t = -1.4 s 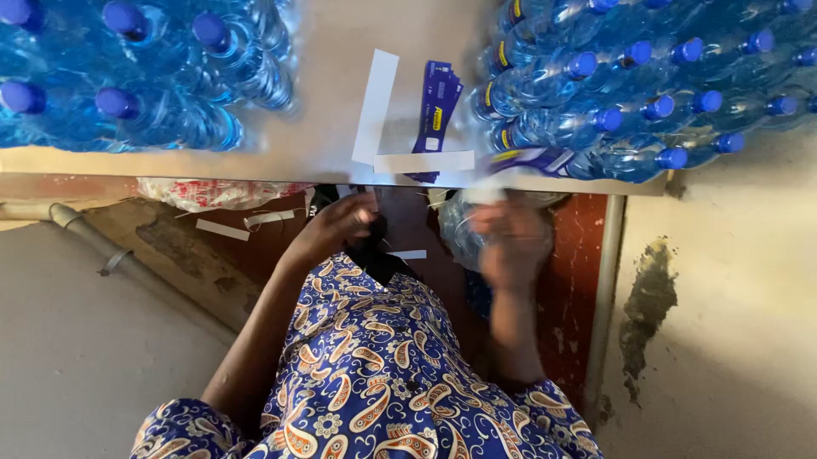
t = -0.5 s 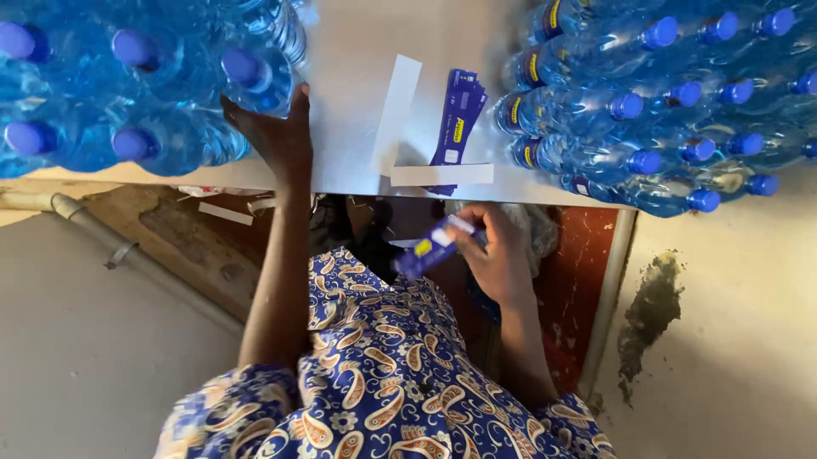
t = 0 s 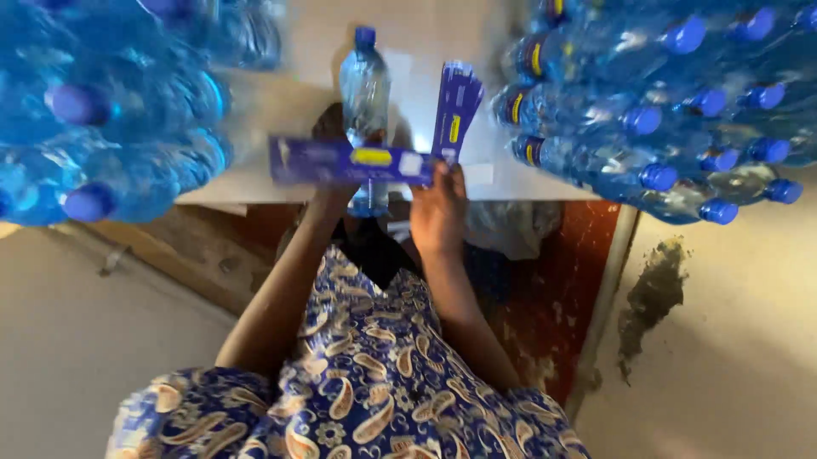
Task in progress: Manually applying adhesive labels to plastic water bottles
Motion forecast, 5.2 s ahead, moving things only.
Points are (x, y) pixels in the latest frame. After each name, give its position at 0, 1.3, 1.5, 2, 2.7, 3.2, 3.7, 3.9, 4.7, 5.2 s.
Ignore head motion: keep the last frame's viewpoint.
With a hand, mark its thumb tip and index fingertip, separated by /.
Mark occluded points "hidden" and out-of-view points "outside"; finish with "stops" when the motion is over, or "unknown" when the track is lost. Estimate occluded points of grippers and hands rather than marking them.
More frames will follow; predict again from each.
clear water bottle with blue cap: (365, 117) (351, 106) (350, 109) (325, 125) (355, 151) (502, 237) (609, 214) stops
purple adhesive label: (360, 162) (359, 176) (358, 176) (332, 186) (347, 210) (442, 255) (564, 197) (558, 188) stops
purple adhesive label: (397, 87) (397, 87) (397, 87) (397, 87) (397, 87) (397, 87) (397, 87) (397, 87) (382, 123) (311, 199)
white backing paper strip: (470, 173) (470, 173) (470, 173) (470, 173) (470, 173) (470, 173) (470, 173) (419, 150) (365, 185) (359, 197)
stack of purple labels: (456, 112) (456, 112) (456, 112) (456, 112) (456, 112) (456, 112) (456, 112) (456, 112) (468, 141) (468, 141)
left hand: (391, 145)/(347, 129) (335, 148)/(323, 138) (334, 145)/(329, 143) (315, 174)/(325, 178) (314, 183)/(308, 189) (473, 292)/(452, 227) (443, 168)/(441, 141) (416, 154)/(409, 135) (379, 151)/(361, 132) (356, 174)/(359, 160)
right hand: (440, 162)/(442, 161) (415, 167)/(413, 173) (403, 165)/(402, 170) (364, 154)/(353, 140) (406, 111)/(339, 99) (485, 236)/(517, 217) (587, 197)/(643, 217) (575, 196)/(618, 209) (462, 170)/(466, 174) (463, 179)/(482, 164)

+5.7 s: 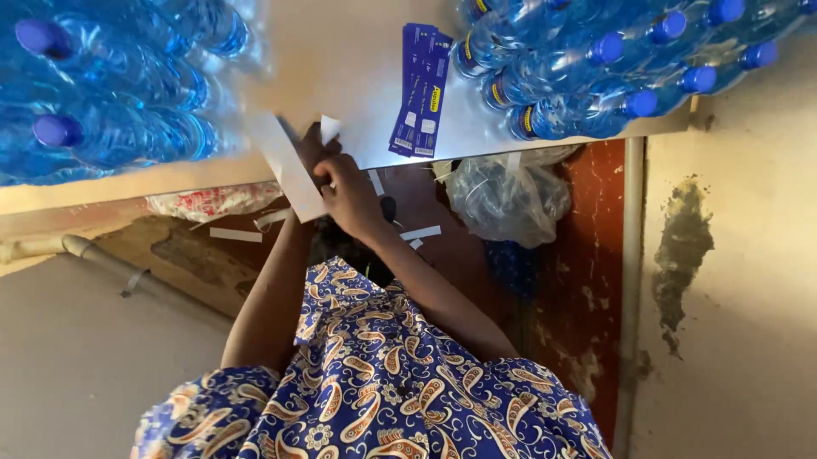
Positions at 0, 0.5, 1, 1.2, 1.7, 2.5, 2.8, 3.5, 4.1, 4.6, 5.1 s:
purple adhesive label: (291, 166) (271, 137) (332, 166) (344, 171) (389, 226) (551, 204) (473, 239) (333, 157) (405, 217) (447, 170) (397, 178)
white backing paper strip: (329, 130) (344, 151) hidden hidden hidden hidden hidden hidden hidden hidden hidden
left hand: (342, 146)/(345, 133) (329, 167)/(333, 157) (296, 169)/(310, 167) (319, 144)/(327, 147) (382, 195)/(363, 190) (375, 227)/(358, 224) (484, 229)/(479, 217) (285, 125)/(276, 127) (390, 183)/(384, 177) (316, 181)/(312, 183) (392, 170)/(414, 162)
right hand: (322, 182)/(317, 168) (289, 185)/(281, 162) (365, 195)/(370, 182) (371, 204)/(372, 202) (420, 194)/(415, 196) (588, 209)/(598, 207) (515, 214)/(502, 212) (437, 246)/(440, 243) (405, 194)/(395, 179) (590, 160)/(586, 156) (446, 241)/(433, 217)

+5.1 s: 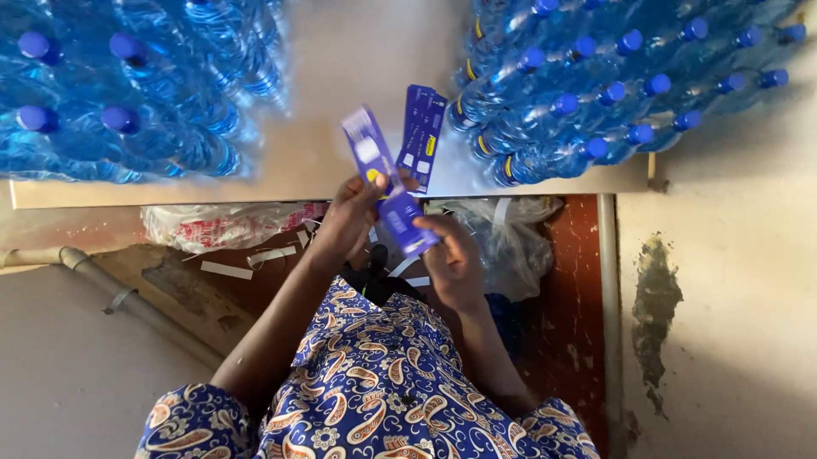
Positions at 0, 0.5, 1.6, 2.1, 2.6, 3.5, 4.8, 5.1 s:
clear water bottle with blue cap: hidden hidden (336, 99) (347, 101) (346, 99) (318, 113) (450, 197) (507, 183)
purple adhesive label: (388, 182) (382, 198) (320, 155) (341, 165) (342, 160) (316, 170) (416, 233) (439, 210)
left hand: (384, 175)/(403, 174) (327, 178)/(305, 141) (356, 145)/(335, 137) (323, 148)/(324, 148) (324, 148)/(324, 146) (297, 166)/(299, 164) (429, 260)/(412, 200) (480, 205)/(494, 159)
right hand: (427, 242)/(417, 219) (418, 166)/(414, 160) (364, 147)/(376, 148) (386, 169)/(395, 169) (382, 160)/(392, 162) (343, 134)/(341, 127) (416, 210)/(457, 194) (471, 188)/(533, 177)

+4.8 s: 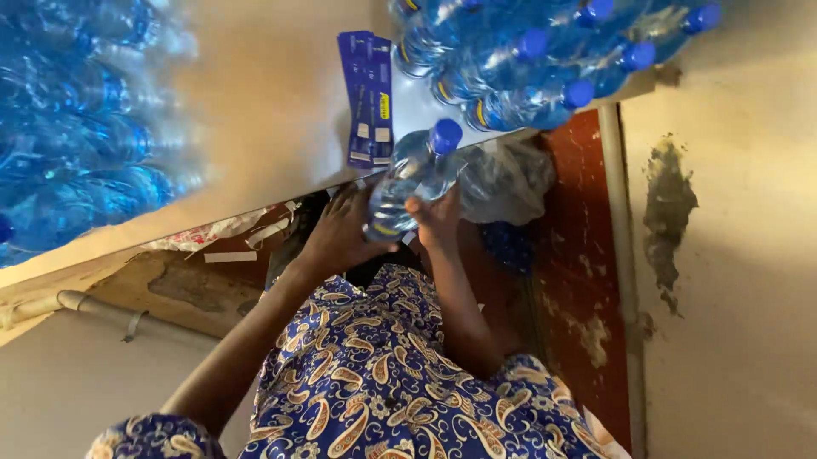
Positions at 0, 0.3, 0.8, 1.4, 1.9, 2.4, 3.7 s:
clear water bottle with blue cap: (411, 182) (472, 151) (474, 127) stops
purple adhesive label: (387, 222) (408, 186) (442, 129) stops
purple adhesive label: hidden hidden (375, 94) (371, 130) (393, 138) (459, 167) (372, 215)
left hand: (406, 253)/(374, 185) (454, 168)/(457, 112) (402, 140)/(378, 96) (363, 100)/(370, 78) (397, 147)/(389, 122) (338, 152)/(329, 169) (368, 201)/(363, 194)
right hand: (381, 195)/(425, 159) (435, 163)/(505, 132) (373, 131)/(391, 126) (365, 178)/(360, 176) (397, 144)/(398, 151) (512, 192)/(521, 185) (363, 211)/(362, 178)

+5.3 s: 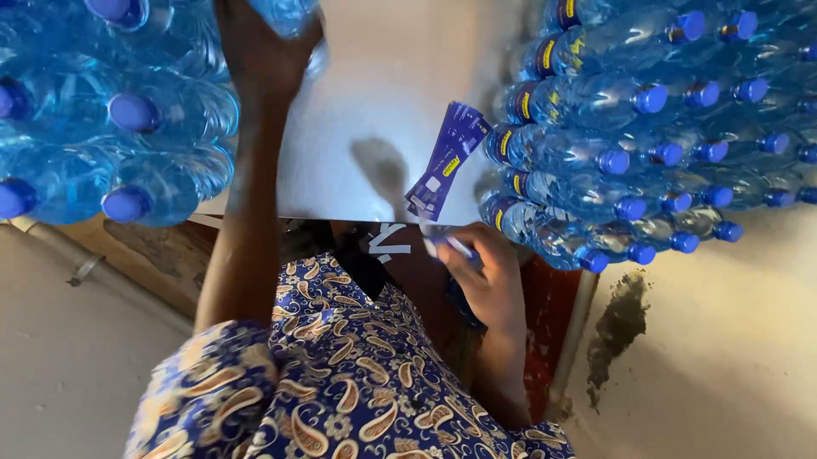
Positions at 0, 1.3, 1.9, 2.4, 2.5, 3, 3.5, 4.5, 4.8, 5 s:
clear water bottle with blue cap: (286, 23) (371, 122) (363, 124) (337, 137) (336, 141) (337, 154) (389, 178) (540, 209) (530, 209) (537, 210)
purple adhesive label: (440, 240) (352, 191) (343, 188) (322, 196) (319, 198) (317, 200) (359, 227) (455, 195) (478, 187) (485, 192)
left hand: (323, 38)/outside (344, 172)/(339, 178) (330, 164)/(331, 171) (303, 176)/(309, 181) (298, 177)/(304, 183) (295, 180)/(299, 190) (325, 201)/(332, 204) (503, 216)/(517, 170) (484, 208)/(486, 161) (423, 159)/(401, 123)
right hand: (443, 250)/(446, 243) (399, 187)/(402, 186) (375, 178)/(375, 184) (349, 188)/(351, 171) (338, 214)/(349, 169) (353, 190)/(339, 163) (417, 139)/(356, 137) (445, 242)/(452, 238) (422, 195)/(434, 192) (436, 182)/(441, 180)

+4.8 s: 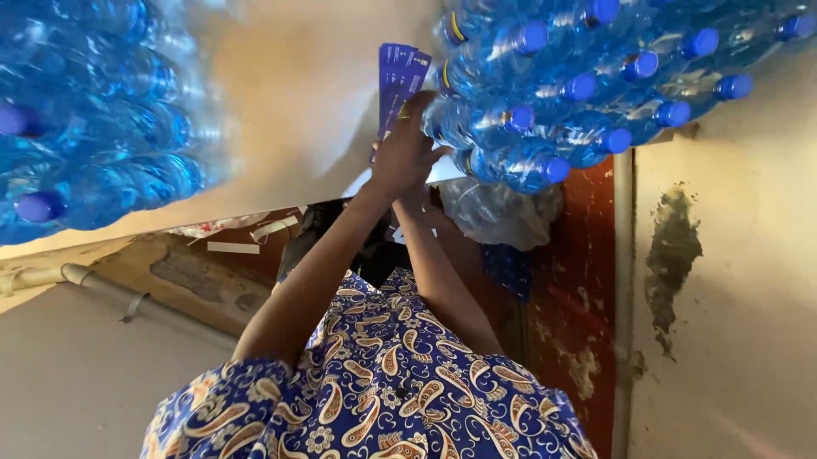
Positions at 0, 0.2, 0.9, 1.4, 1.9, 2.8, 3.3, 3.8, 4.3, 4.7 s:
purple adhesive label: hidden (404, 94) (384, 129) (387, 159) (478, 163) (376, 189) (376, 185) (421, 166) (411, 240) (402, 204)
left hand: (443, 145)/(428, 92) (361, 109)/(329, 78) (376, 107)/(363, 86) (413, 171)/(408, 142) (358, 166)/(347, 178) (361, 175)/(346, 170) (378, 195)/(346, 187) (393, 216)/(380, 205) (414, 233)/(404, 219) (340, 222)/(349, 216)
right hand: (389, 154)/(401, 148) (397, 136)/(404, 133) (414, 153)/(409, 135) (397, 159)/(386, 168) (547, 186)/(541, 178) (494, 209)/(479, 214) (415, 214)/(410, 179) (405, 220)/(396, 213) (432, 232)/(414, 231) (456, 224)/(447, 215)

